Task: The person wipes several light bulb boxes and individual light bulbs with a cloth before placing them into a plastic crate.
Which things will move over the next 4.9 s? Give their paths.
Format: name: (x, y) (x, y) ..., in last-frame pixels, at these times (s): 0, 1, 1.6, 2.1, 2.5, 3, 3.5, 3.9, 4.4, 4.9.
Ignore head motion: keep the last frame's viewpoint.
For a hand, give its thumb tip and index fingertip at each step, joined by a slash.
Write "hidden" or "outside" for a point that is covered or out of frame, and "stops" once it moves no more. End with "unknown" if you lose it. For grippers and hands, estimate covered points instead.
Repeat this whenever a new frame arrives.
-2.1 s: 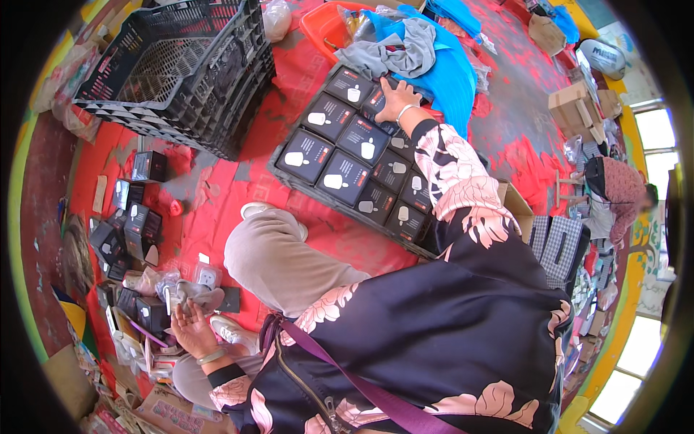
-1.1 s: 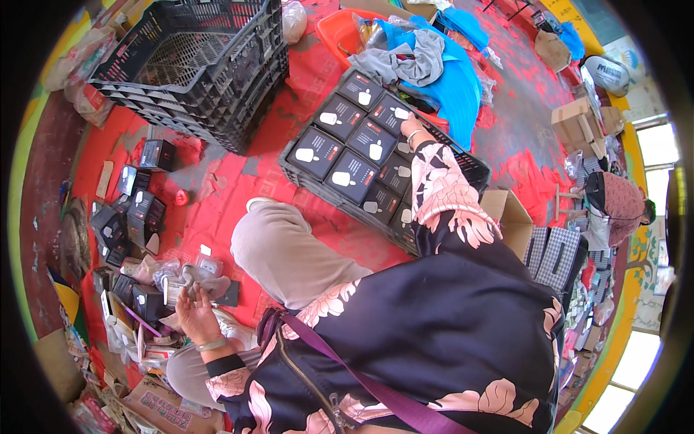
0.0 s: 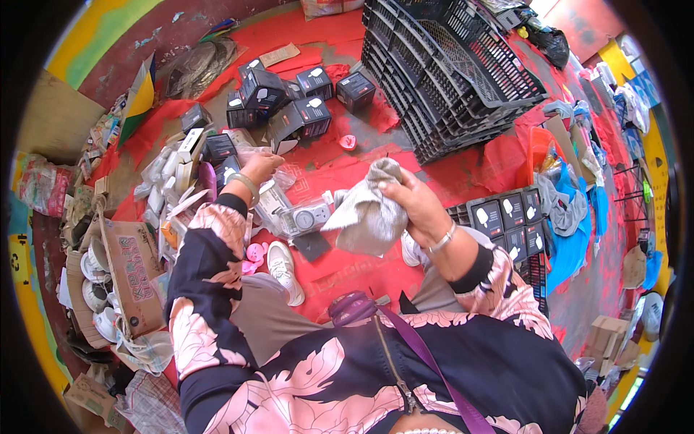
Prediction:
grey wiping cloth: (369, 212) (395, 201) (401, 206) (391, 242) (415, 227) (446, 227) (444, 213) (442, 211) (441, 225) (439, 225)
black light bulb box with flap lid: (299, 122) (306, 117) (337, 151) (348, 183) (360, 181) (394, 191) (391, 181) (390, 178) (396, 187) (402, 188)
small white bulb fitting: hidden hidden (304, 134) (304, 134) (304, 134) (304, 134) (304, 134) (315, 140) (329, 149) (397, 188)
left hand: (281, 164)/(281, 165) (308, 125)/(310, 125) (331, 176)/(333, 172) (350, 208)/(352, 199) (356, 205)/(357, 197) (301, 156)/(289, 149) (311, 144)/(296, 134) (301, 148)/(298, 142) (333, 154)/(331, 151) (399, 199)/(397, 186)
right hand: (382, 187)/(373, 171) (422, 178)/(409, 171) (430, 178)/(417, 172) (376, 198)/(386, 204) (404, 191)/(406, 188) (426, 195)/(426, 196) stops

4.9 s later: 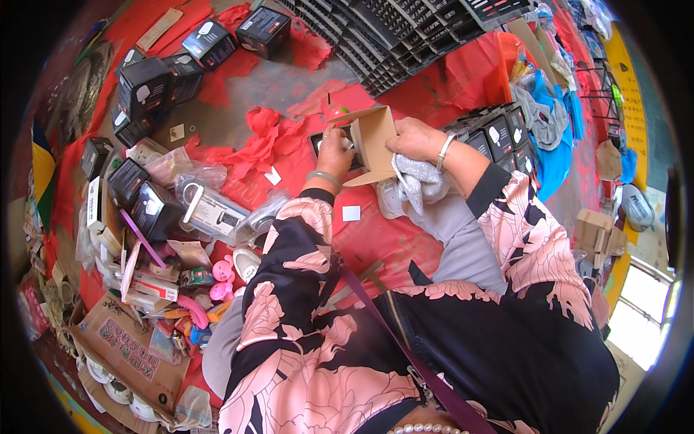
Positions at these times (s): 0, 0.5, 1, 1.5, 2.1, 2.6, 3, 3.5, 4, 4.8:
grey wiping cloth: (418, 181) (414, 182) (425, 180) (421, 177) (424, 182) (422, 175) (425, 177) (419, 180) (472, 187) (562, 333)
black light bulb box with flap lid: (356, 146) (356, 145) (347, 148) (341, 145) (350, 147) (355, 145) (361, 145) (359, 146) (359, 142) (445, 305)
small white bulb fitting: (347, 143) (346, 142) (334, 139) (316, 126) (337, 133) (355, 146) (361, 146) (355, 140) (325, 184) (363, 382)
left hand: (351, 149)/(344, 135) (348, 146)/(345, 138) (228, 128)/(227, 127) (199, 131)/(192, 130) (296, 112)/(296, 110) (343, 158)/(332, 140) (347, 145)/(342, 136) (341, 131)/(327, 126) (283, 171)/(307, 168) (292, 299)/(311, 280)
right hand: (386, 143)/(388, 141) (384, 143)/(388, 140) (395, 145)/(392, 144) (387, 146)/(389, 146) (391, 146)/(387, 143) (394, 141)/(393, 137) (395, 142)/(398, 142) (391, 140)/(393, 137) (427, 149)/(419, 150) (594, 318)/(578, 306)

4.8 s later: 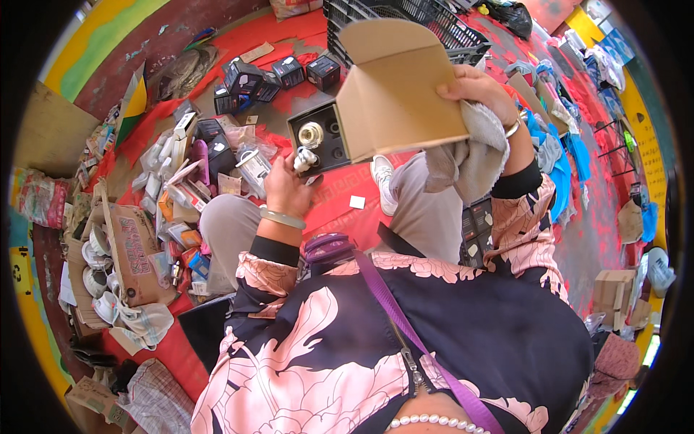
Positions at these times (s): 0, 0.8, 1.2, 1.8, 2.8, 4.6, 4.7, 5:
grey wiping cloth: (472, 152) (491, 136) (473, 87) (329, 168) (387, 128) (389, 165) (389, 164) (380, 163)
black light bulb box with flap lid: (358, 117) (358, 123) (307, 109) (309, 102) (321, 116) (318, 97) (317, 97) (312, 94)
small white bulb fitting: (305, 159) (309, 179) (286, 155) (295, 136) hidden hidden hidden hidden
left hand: (289, 151)/(304, 147) (297, 154)/(337, 142) (274, 137)/(288, 134) (279, 130)/(278, 125) (302, 132)/(299, 123) (264, 131)/(290, 122) (259, 127)/(288, 118) (239, 124)/(262, 108)
right hand: (442, 85)/(425, 86) (472, 60)/(447, 54) (457, 31)/(453, 26) (298, 142)/(304, 121) (327, 120)/(330, 117) (374, 109)/(356, 114) stops

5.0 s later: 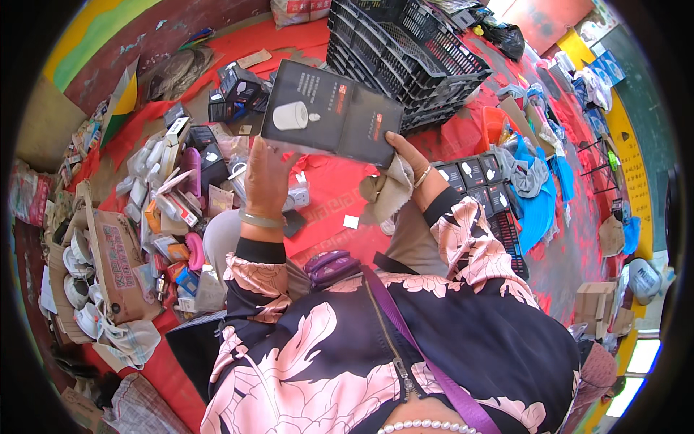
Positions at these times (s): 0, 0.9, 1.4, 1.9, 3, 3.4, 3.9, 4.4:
grey wiping cloth: (388, 190) (382, 193) (384, 203) (390, 183) (388, 214) (397, 213) (396, 188) (409, 197)
black light bulb box with flap lid: (329, 114) (349, 132) (342, 148) (353, 126) (345, 137) (330, 138) (344, 152) (345, 142)
left hand: (250, 140)/(274, 124) (320, 141)/(311, 128) (332, 179)/(304, 124) (331, 170)/(314, 122) (297, 150)/(308, 114) (303, 153)/(308, 128) (334, 174)/(307, 115) (335, 172)/(299, 110)
right hand: (389, 131)/(369, 135) (376, 141)/(362, 127) (367, 178)/(365, 122) (389, 117)/(364, 118) (391, 145)/(367, 143) (383, 144)/(366, 150) (380, 143)/(367, 118) (388, 160)/(374, 92)

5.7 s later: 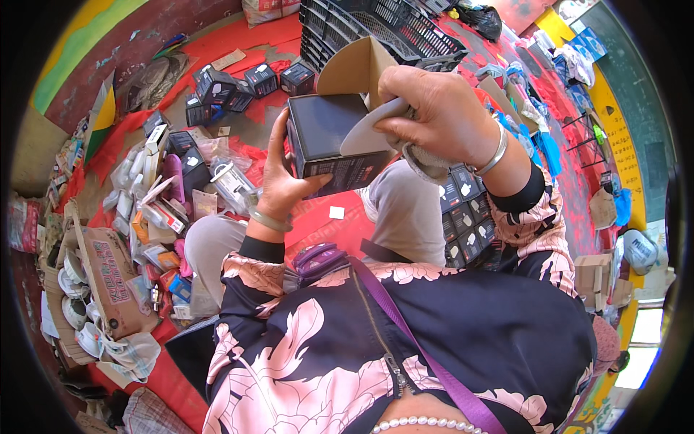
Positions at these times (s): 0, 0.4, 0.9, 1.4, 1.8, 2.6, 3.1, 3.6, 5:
grey wiping cloth: (423, 157) (407, 189) (427, 147) (415, 166) (401, 74) (358, 90) (321, 107) (316, 77) (272, 109)
black light bulb box with flap lid: (338, 136) (337, 144) (346, 144) (342, 158) (318, 135) (317, 145) (296, 143) (284, 141) (255, 148)
left hand: (330, 176)/(289, 106) (344, 185)/(303, 111) (343, 191)/(300, 111) (350, 197)/(317, 123) (306, 171)/(266, 104) (305, 174)/(269, 113) (289, 163)/(248, 112) (251, 157)/(248, 121) (220, 149)/(250, 119)
right hand: (386, 121)/(391, 96) (359, 151)/(359, 134) (377, 155)/(332, 67) (364, 184)/(331, 102) (410, 18)/(386, 16) (344, 73)/(342, 63) (342, 107)/(324, 96) (340, 68)/(326, 52) (293, 109)/(281, 87)

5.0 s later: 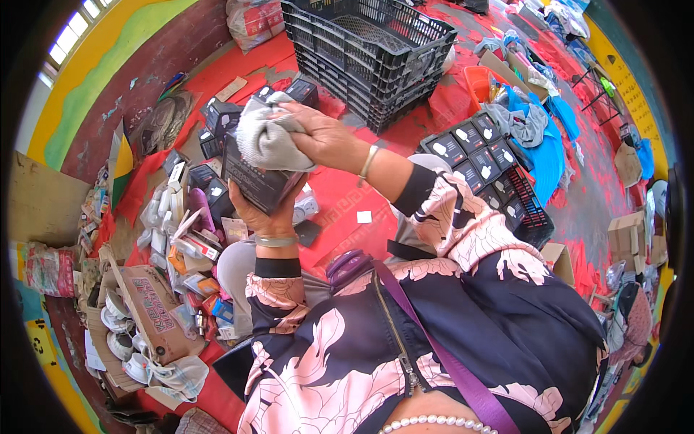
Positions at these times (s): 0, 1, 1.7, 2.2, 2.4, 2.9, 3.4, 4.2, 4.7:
grey wiping cloth: (271, 136) (279, 122) (327, 88) (272, 182) (328, 158) (266, 123) (300, 110) (345, 97) (313, 148)
black light bulb box with flap lid: (264, 174) (258, 163) (257, 148) (248, 139) (240, 149) (280, 169) (309, 165) (312, 155) (298, 169)
left hand: (231, 181)/(255, 147) (227, 182)/(249, 147) (221, 178)/(247, 141) (226, 186)/(248, 155) (209, 190)/(232, 149) (241, 176)/(260, 148) (264, 192)/(273, 156) (267, 168)/(294, 150) (272, 175)/(297, 151)
right hand: (290, 131)/(275, 113) (250, 178)/(235, 163) (342, 87)/(333, 58) (304, 206)/(277, 197) (345, 157)/(329, 147) (274, 138)/(263, 106) (348, 113)/(327, 124) (364, 112)/(346, 99) (312, 140)/(296, 107)

